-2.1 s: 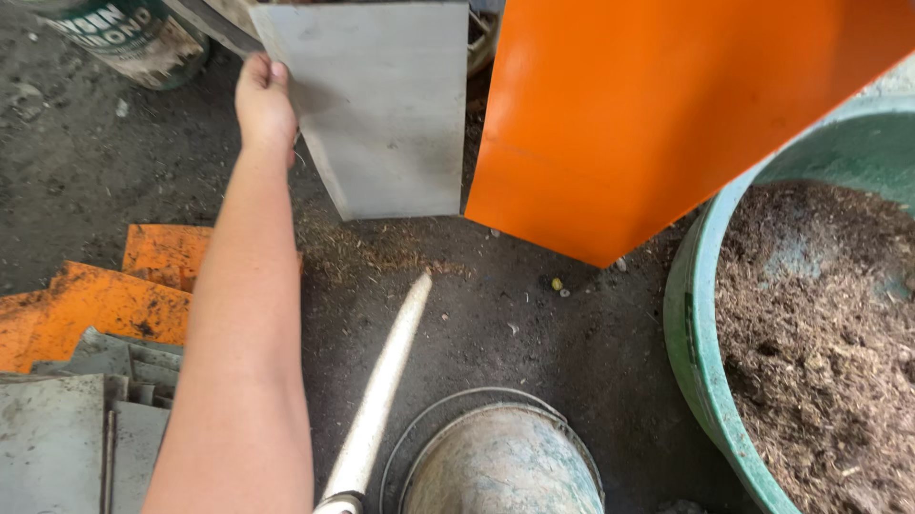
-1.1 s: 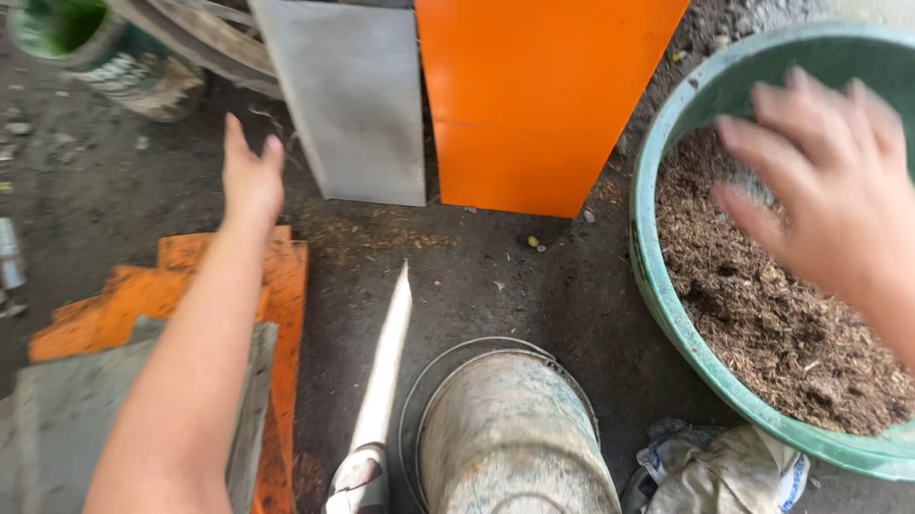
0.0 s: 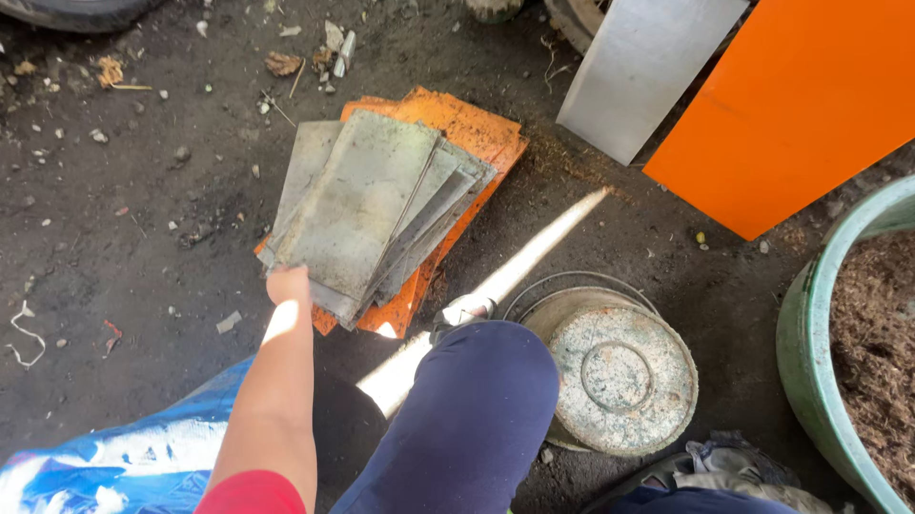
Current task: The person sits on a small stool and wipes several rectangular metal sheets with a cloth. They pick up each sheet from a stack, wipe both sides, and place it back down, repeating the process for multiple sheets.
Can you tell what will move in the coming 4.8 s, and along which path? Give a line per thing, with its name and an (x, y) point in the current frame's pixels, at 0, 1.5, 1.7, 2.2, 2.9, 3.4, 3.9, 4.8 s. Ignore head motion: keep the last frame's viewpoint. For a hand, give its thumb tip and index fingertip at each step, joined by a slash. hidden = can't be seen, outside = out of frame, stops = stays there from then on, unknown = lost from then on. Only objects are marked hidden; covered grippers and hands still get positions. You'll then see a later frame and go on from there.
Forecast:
smudged gray metal sheet: (355, 211) (355, 211) (355, 211) (355, 211) (355, 211) (355, 211) (355, 211) (363, 191)
crumpled gray cloth: (736, 474) outside outside (677, 422) (661, 290) (691, 372) (710, 384) (627, 375)
left hand: (308, 249)/(294, 256) (375, 173)/(331, 126) (532, 225)/(546, 154) (597, 320)/(611, 309) (574, 232)/(603, 222) (716, 367)/(733, 353) (377, 90)/(377, 56) (342, 264)/(284, 221)
right hand: (731, 477)/(774, 484) outside outside (770, 441)/(765, 365) (816, 379)/(810, 353) (751, 389)/(742, 334) (663, 397)/(706, 341) (585, 395)/(609, 344)

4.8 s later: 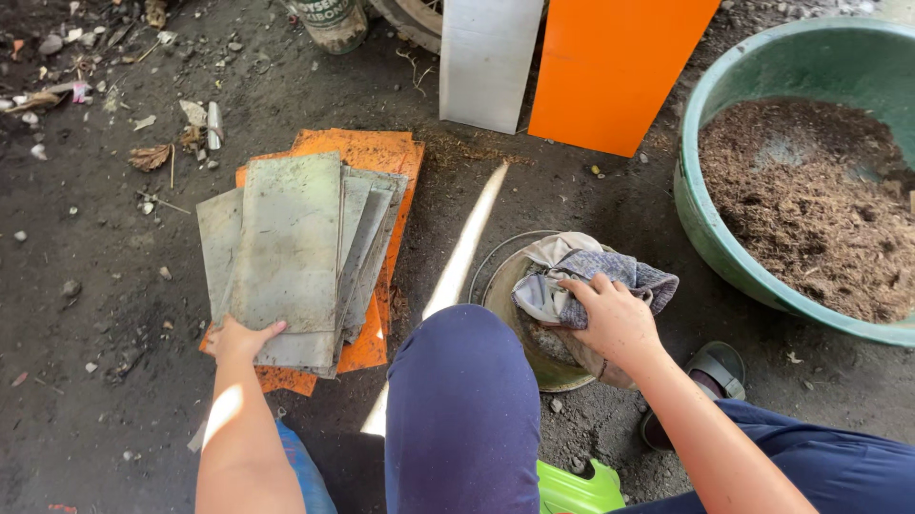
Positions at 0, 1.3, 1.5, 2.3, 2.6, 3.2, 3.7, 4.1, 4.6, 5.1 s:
smudged gray metal sheet: (289, 246) (267, 232) (235, 181) (556, 319) (593, 315) (589, 320) (552, 275) (560, 277) (572, 294) (590, 293)
crumpled gray cloth: (586, 297) (580, 294) (647, 281) (663, 284) (491, 299) (792, 248) (602, 270) (593, 279) (757, 236) (521, 257)
left hand: (298, 320)/(220, 305) (287, 262)/(276, 251) (224, 272)/(207, 234) (473, 338)/(477, 329) (476, 343)/(478, 332) (488, 313)/(489, 318) (476, 290)/(477, 291) (475, 302)/(455, 278) (479, 308)/(463, 282) (485, 308)/(469, 289)
right hand: (562, 331)/(562, 281) (571, 308)/(581, 270) (654, 278)/(668, 245) (612, 286)/(669, 239) (481, 351)/(489, 293) (774, 250)/(830, 203) (572, 318)/(584, 271) (601, 321)/(615, 286) (746, 260)/(782, 215) (486, 299)/(499, 247)

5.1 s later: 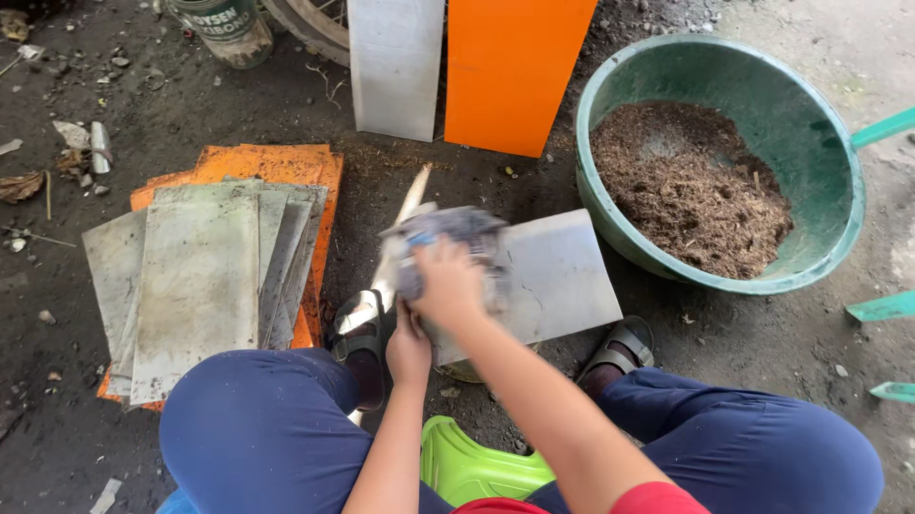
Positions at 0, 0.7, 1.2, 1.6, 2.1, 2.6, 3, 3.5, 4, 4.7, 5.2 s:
smudged gray metal sheet: (515, 283) (519, 301) (508, 301) (514, 293) (517, 290) (514, 291) (506, 293) (501, 295) (501, 298) (515, 302) (477, 290)
crumpled gray cloth: (446, 254) (476, 240) (599, 234) (497, 264) (435, 297) (722, 256) (498, 263) (704, 239) (571, 261) (482, 243) (549, 250)
left hand: (418, 309)/(400, 292) (415, 306)/(412, 304) (413, 307)/(411, 301) (388, 311)/(397, 313) (403, 325)/(412, 321) (392, 315)/(375, 304) (483, 346)/(465, 307) (477, 352)/(457, 308) (475, 351)/(458, 308) (492, 376)/(491, 339) (492, 360)/(490, 327)
right hand: (417, 299)/(424, 246) (465, 277)/(463, 242) (570, 270)/(598, 233) (485, 306)/(490, 261) (433, 346)/(418, 308) (686, 276)/(677, 254) (512, 297)/(506, 264) (668, 253)/(693, 222) (579, 286)/(575, 268) (477, 279)/(459, 249) (535, 285)/(538, 255)

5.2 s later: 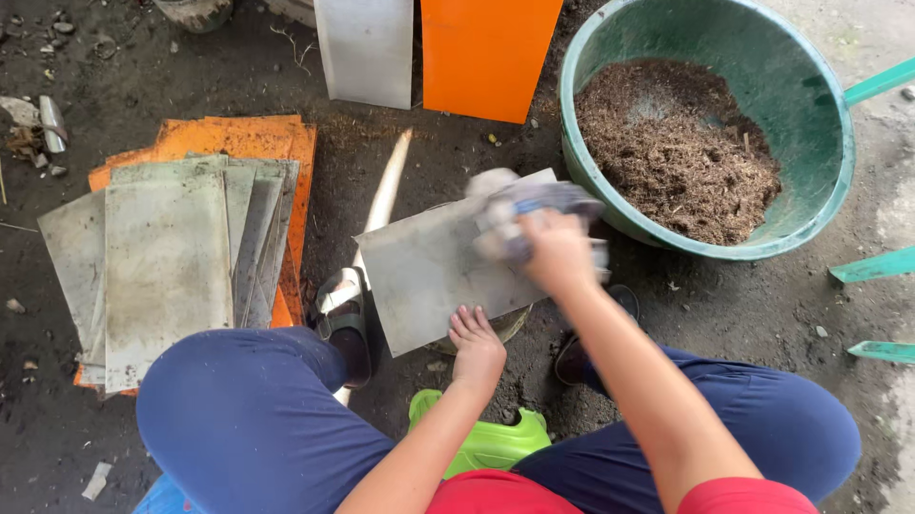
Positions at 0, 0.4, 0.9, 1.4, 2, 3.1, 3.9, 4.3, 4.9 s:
smudged gray metal sheet: (460, 264) (462, 259) (485, 240) (464, 245) (475, 267) (475, 260) (479, 258) (491, 250) (486, 260)
crumpled gray cloth: (532, 221) (535, 269) (645, 242) (661, 239) (602, 209) (610, 166) (430, 291) (454, 282) (628, 182)
left hand: (477, 334)/(475, 301) (470, 341)/(468, 297) (419, 297)/(430, 265) (378, 214)/(384, 202) (375, 284)/(364, 287) (388, 286)/(393, 279) (372, 285)/(384, 275) (385, 274)/(393, 268) (385, 264)/(340, 257)
right hand: (518, 258)/(521, 227) (533, 306)/(529, 272) (628, 233)/(659, 220) (640, 230)/(680, 215) (582, 228)/(619, 185) (603, 190)/(625, 147) (423, 339)/(405, 307) (435, 316)/(429, 276) (591, 227)/(625, 180)

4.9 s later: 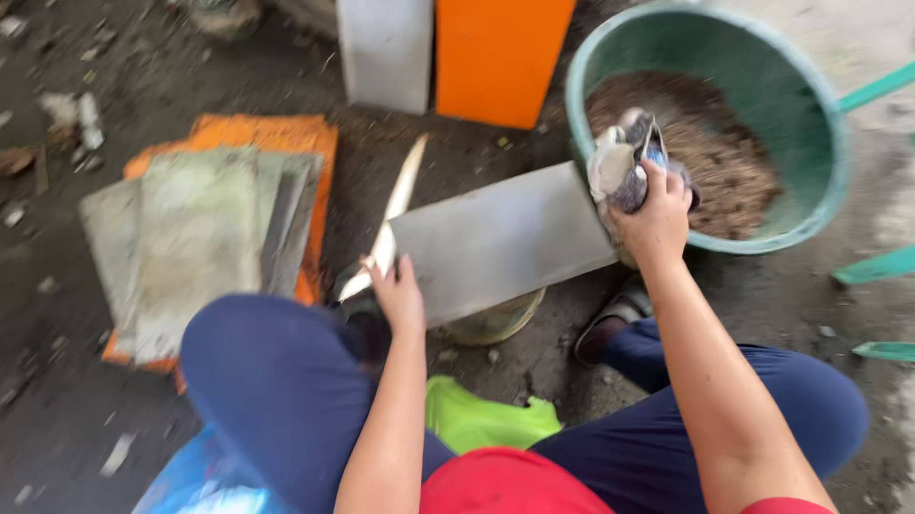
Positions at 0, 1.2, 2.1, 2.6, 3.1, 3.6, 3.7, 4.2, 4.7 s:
smudged gray metal sheet: (500, 243) (494, 241) (494, 241) (494, 241) (490, 246) (508, 244) (506, 243) (497, 247) (521, 240)
crumpled gray cloth: (635, 171) (543, 221) (543, 221) (543, 221) (541, 225) (444, 220) (421, 229) (576, 219) (477, 229)
left hand: (404, 248)/(360, 242) (139, 210)/(96, 168) (113, 226)/(75, 186) (183, 195)/(147, 145) (385, 226)/(343, 221) (407, 271)/(400, 262) (405, 272)/(403, 259) (409, 277)/(395, 272) (435, 310)/(433, 299)
right hand: (600, 217)/(631, 172) (291, 298)/(299, 291) (309, 361)/(292, 330) (312, 357)/(287, 320) (525, 256)/(520, 199) (434, 258)/(420, 200) (414, 270)/(399, 217) (560, 246)/(579, 198) (468, 254)/(462, 203)

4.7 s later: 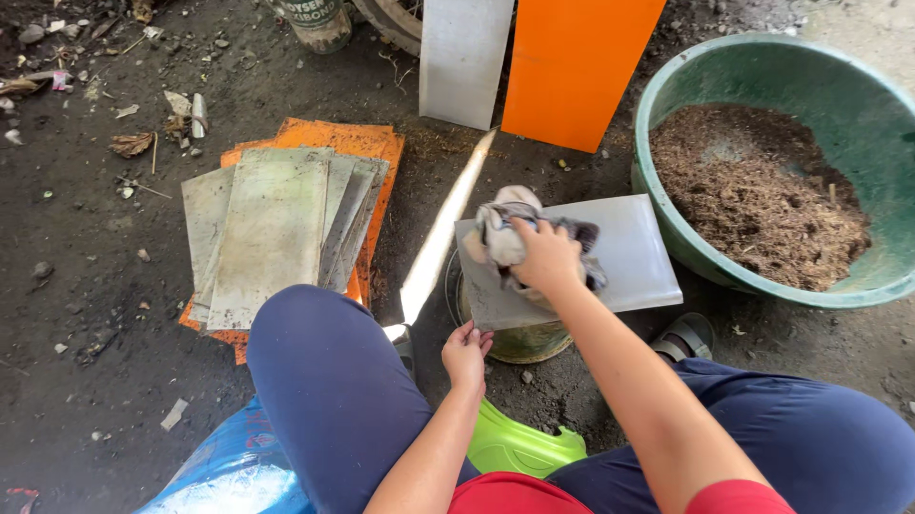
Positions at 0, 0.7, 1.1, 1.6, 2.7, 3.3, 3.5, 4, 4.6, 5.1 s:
smudged gray metal sheet: (569, 263) (554, 255) (537, 253) (534, 258) (536, 256) (544, 260) (552, 252) (540, 261) (527, 255) (538, 248)
crumpled gray cloth: (526, 246) (649, 292) (629, 209) (680, 229) (774, 161) (548, 215) (475, 238) (736, 246) (593, 243) (762, 223)
left hand: (475, 321)/(475, 310) (468, 317)/(453, 311) (470, 298)/(444, 273) (477, 337)/(468, 297) (443, 169)/(436, 154) (453, 276)/(453, 278) (449, 279)/(450, 272) (451, 278)/(450, 281) (446, 270)/(435, 275) (457, 221)/(455, 222)
right hand: (514, 270)/(514, 219) (654, 327)/(637, 278) (592, 258)/(639, 216) (670, 253)/(687, 213) (796, 164)/(785, 154) (498, 263)/(519, 202) (450, 277)/(436, 233) (728, 234)/(772, 207) (589, 282)/(574, 242) (750, 232)/(770, 178)

